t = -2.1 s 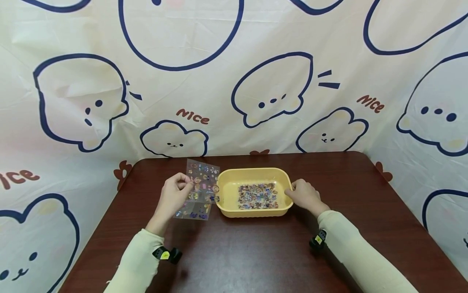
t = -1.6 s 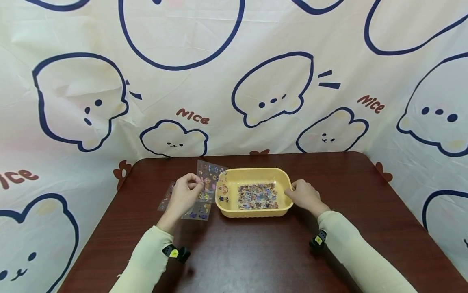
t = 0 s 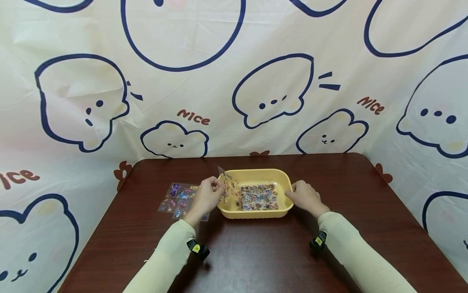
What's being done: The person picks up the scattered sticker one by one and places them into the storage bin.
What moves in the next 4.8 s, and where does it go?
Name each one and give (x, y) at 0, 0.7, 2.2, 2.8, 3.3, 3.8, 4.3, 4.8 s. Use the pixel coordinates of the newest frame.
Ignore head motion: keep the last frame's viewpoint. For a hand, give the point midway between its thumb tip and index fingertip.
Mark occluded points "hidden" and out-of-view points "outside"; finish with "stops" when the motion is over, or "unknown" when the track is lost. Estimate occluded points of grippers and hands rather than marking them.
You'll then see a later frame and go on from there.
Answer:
clear sticker sheet with pink and brown cartoon figures: (231, 189) (238, 193) (261, 198) stops
left hand: (218, 188) (220, 192) (216, 188) (204, 189) (196, 188) (187, 191) (182, 197) (181, 200)

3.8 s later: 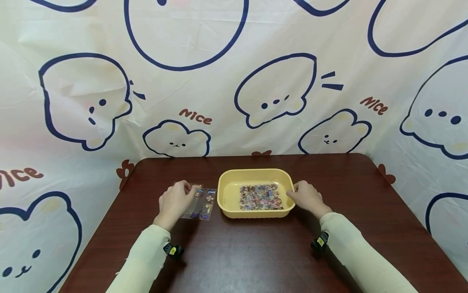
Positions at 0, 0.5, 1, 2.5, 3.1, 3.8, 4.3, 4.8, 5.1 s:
left hand: (189, 190) (184, 196) (183, 199) (185, 206) (185, 196) (181, 199) (181, 203) (181, 200) (180, 199)

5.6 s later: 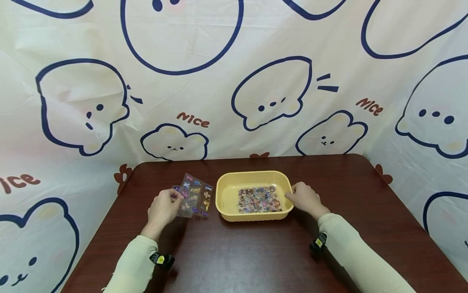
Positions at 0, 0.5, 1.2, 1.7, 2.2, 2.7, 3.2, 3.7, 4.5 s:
clear sticker sheet with blue and yellow cartoon figures: (195, 196) (193, 194) (192, 192) (193, 190) (193, 190) (191, 185) (192, 182) (197, 180) (208, 179)
left hand: (178, 198) (176, 197) (176, 194) (176, 192) (176, 192) (174, 188) (174, 184) (178, 182) (189, 182)

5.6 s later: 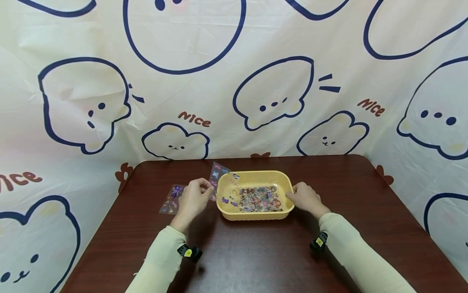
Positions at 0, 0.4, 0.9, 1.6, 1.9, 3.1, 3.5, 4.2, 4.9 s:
clear sticker sheet with blue and yellow cartoon figures: (224, 185) (230, 187) (237, 190) (242, 195) (246, 198) (256, 199) stops
left hand: (209, 188) (216, 190) (223, 192) (227, 196) (228, 194) (216, 190) (211, 189) (201, 190) (190, 194)

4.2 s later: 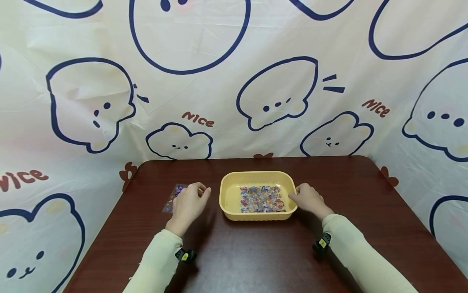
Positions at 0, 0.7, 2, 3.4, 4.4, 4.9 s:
clear sticker sheet with purple, blue and yellow ponies: (174, 197) (174, 197) (187, 199) (187, 200) (191, 196) (194, 201)
left hand: (204, 190) (193, 194) (178, 201) (173, 203) (177, 200) (176, 198)

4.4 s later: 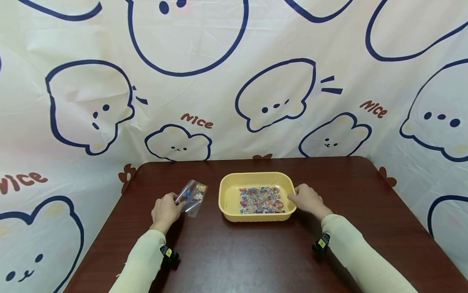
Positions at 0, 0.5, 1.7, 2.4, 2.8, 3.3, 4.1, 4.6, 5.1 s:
clear sticker sheet with purple, blue and yellow ponies: (190, 198) (193, 202) (195, 205) (195, 202) (194, 202) (191, 199) (189, 193) (190, 189) (193, 186)
left hand: (176, 201) (176, 200) (177, 208) (177, 206) (175, 205) (173, 203) (170, 196) (171, 192) (174, 189)

